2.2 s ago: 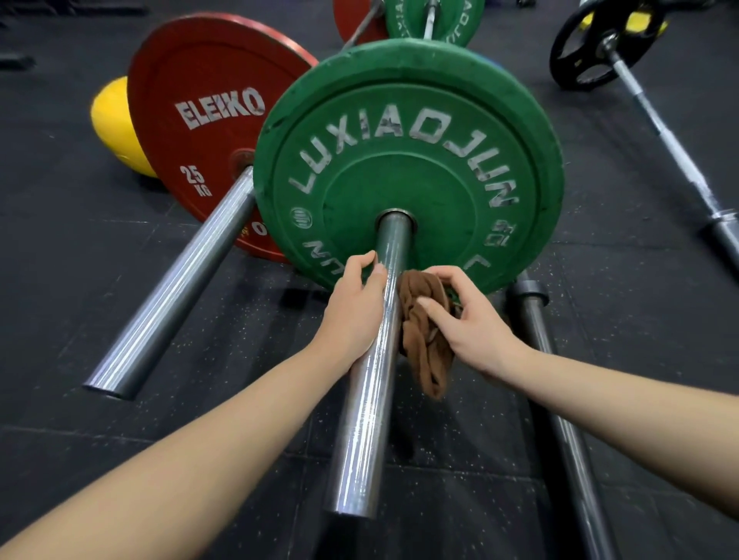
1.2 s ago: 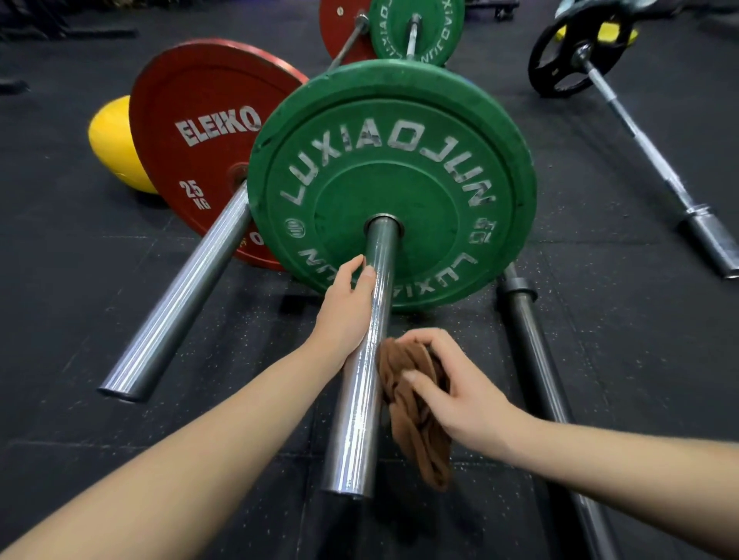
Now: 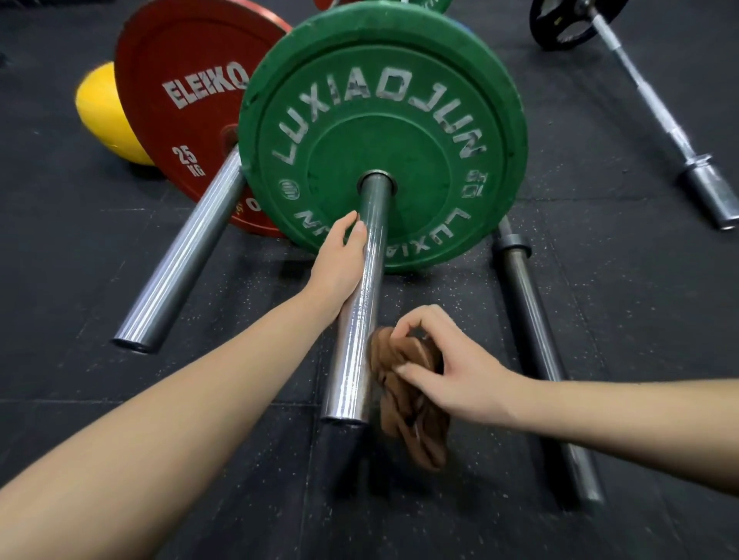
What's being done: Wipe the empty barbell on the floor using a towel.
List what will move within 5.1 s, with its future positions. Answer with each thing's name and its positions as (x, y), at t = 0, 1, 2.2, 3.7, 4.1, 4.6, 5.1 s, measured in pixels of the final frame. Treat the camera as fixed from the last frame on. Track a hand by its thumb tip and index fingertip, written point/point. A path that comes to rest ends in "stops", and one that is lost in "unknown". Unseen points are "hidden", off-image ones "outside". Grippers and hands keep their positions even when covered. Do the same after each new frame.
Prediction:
brown towel: (408, 393) (291, 193) (348, 206) (345, 206) (338, 245) (340, 257) (332, 284)
left hand: (361, 222)/(356, 210) (292, 137)/(315, 155) (361, 198)/(353, 189) (357, 190)/(351, 181) (347, 224)/(345, 216) (349, 236)/(347, 225) (345, 261)/(346, 258)
right hand: (403, 370)/(396, 342) (314, 175)/(310, 163) (362, 220)/(386, 194) (371, 214)/(388, 201) (373, 216)/(392, 202) (378, 213)/(396, 201) (377, 212)/(398, 200)

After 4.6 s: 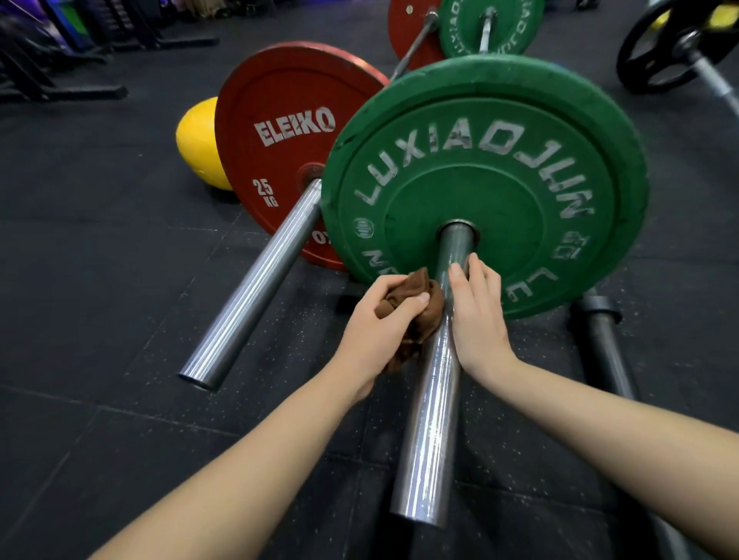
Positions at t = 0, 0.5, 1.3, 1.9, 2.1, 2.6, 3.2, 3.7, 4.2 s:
brown towel: (412, 314) (404, 345) (405, 351) (385, 420) (376, 485) (507, 273) (485, 297) (478, 289) (472, 287)
left hand: (426, 293)/(424, 279) (421, 322)/(421, 317) (430, 347)/(421, 331) (409, 410)/(394, 417) (388, 450)/(386, 452) (510, 212)/(516, 237) (441, 274)/(420, 269) (441, 274)/(434, 280) (439, 273)/(431, 279)
right hand: (457, 269)/(475, 254) (456, 268)/(476, 253) (447, 276)/(472, 253) (452, 277)/(469, 255) (456, 277)/(466, 259) (458, 289)/(521, 180) (466, 303)/(472, 284) (497, 263)/(460, 268) (471, 255)/(450, 268)

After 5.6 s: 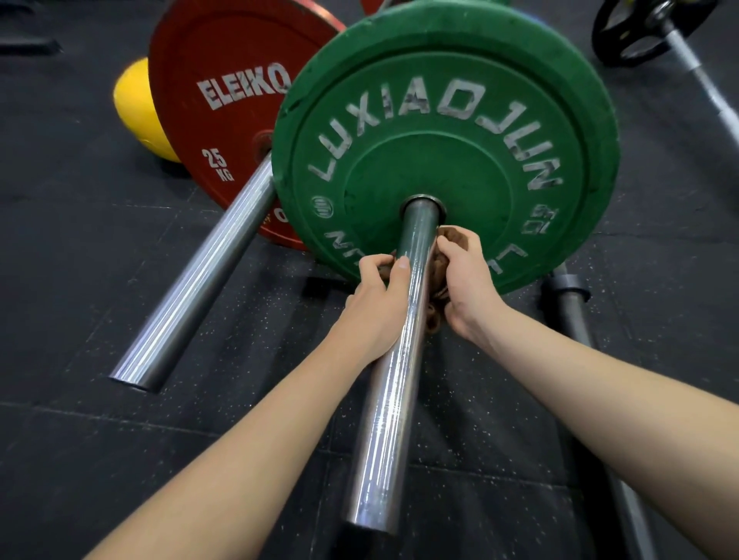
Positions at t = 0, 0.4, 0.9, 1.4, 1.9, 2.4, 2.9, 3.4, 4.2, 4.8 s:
brown towel: (438, 275) (438, 286) (436, 326) (431, 357) (425, 458) (429, 535) (315, 237) (113, 176) (230, 154) (212, 132)
left hand: (402, 256)/(396, 265) (405, 255)/(393, 268) (401, 254)/(386, 268) (399, 253)/(390, 270) (398, 252)/(393, 273) (400, 256)/(393, 278) (298, 216)/(355, 240) (129, 168)/(117, 137) (246, 187)/(221, 163) (195, 223)/(201, 264)
right hand: (438, 241)/(435, 233) (439, 247)/(435, 242) (434, 277)/(427, 275) (430, 303)/(419, 303) (421, 385)/(403, 385) (421, 440)/(411, 437) (319, 134)/(336, 135) (207, 180)/(221, 156) (261, 220)/(248, 119) (251, 144)/(245, 128)

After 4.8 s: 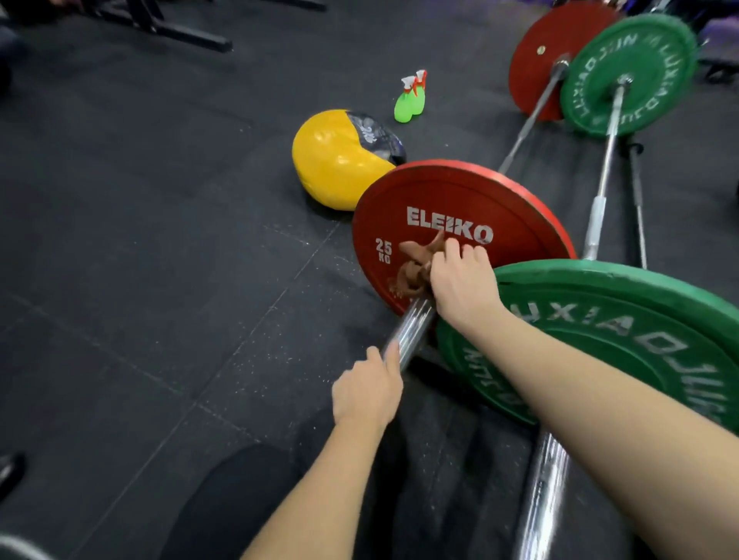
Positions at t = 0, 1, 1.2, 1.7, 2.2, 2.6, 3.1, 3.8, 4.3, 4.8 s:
brown towel: (419, 268) (413, 277) (414, 277) (407, 292) (408, 300) (391, 322) (386, 328) (392, 324) (377, 330) (359, 366)
left hand: (395, 347)/(378, 367) (404, 364)/(372, 363) (403, 364)/(372, 361) (400, 362)/(369, 356) (403, 369)/(372, 360) (403, 367)/(371, 356) (408, 369)/(373, 353) (393, 407)/(355, 387) (382, 399)/(358, 399) (369, 433)/(328, 377)
right hand: (448, 289)/(446, 273) (428, 289)/(424, 267) (429, 288)/(422, 267) (422, 311)/(408, 276) (426, 321)/(411, 283) (406, 334)/(386, 297) (408, 341)/(380, 307) (401, 335)/(389, 312) (386, 342)/(374, 321) (374, 387)/(358, 357)

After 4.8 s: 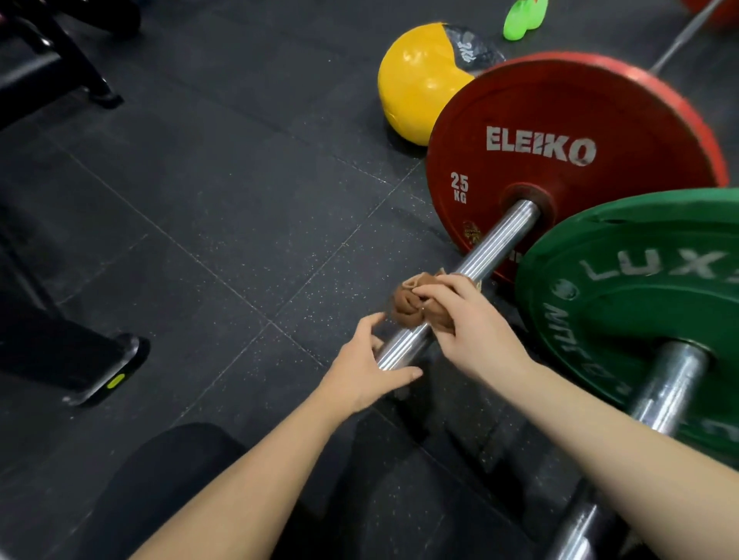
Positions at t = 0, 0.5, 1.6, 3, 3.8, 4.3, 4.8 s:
brown towel: (419, 301) (416, 303) (380, 379) (470, 234) (496, 254) (484, 253) (488, 236)
left hand: (421, 371)/(386, 310) (422, 369)/(372, 298) (385, 414)/(372, 337) (460, 235)/(485, 224) (510, 262)/(520, 246) (495, 242)/(515, 232) (517, 218)/(515, 233)
right hand: (433, 325)/(418, 292) (427, 322)/(415, 291) (379, 397)/(370, 366) (477, 276)/(514, 246) unknown

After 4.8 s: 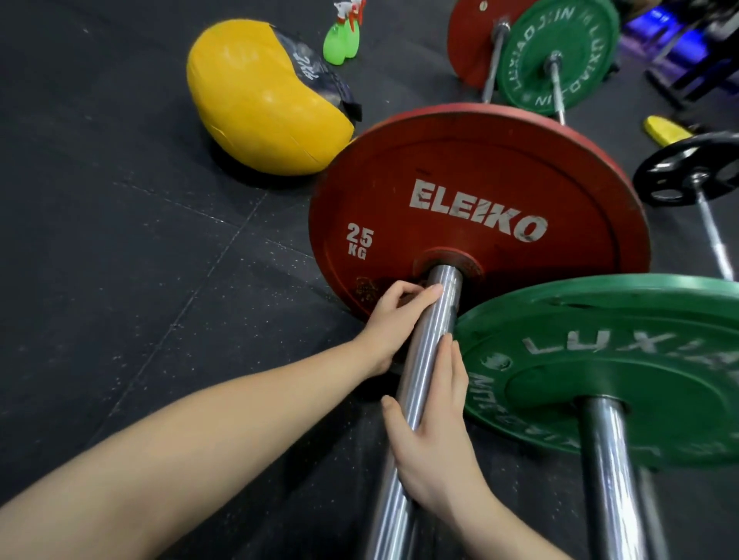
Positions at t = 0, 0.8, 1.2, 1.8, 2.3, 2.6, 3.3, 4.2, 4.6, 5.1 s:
brown towel: (404, 306) (393, 350) (398, 350) (389, 341) (384, 349) (391, 350) (372, 395) (362, 404) (356, 426) (348, 460)
left hand: (439, 285)/(432, 298) (422, 300)/(414, 321) (433, 286)/(427, 305) (407, 320)/(414, 311) (393, 336)/(408, 314) (411, 334)/(421, 318) (388, 377)/(399, 352) (376, 395)/(384, 360) (374, 417)/(384, 378) (369, 446)/(378, 408)

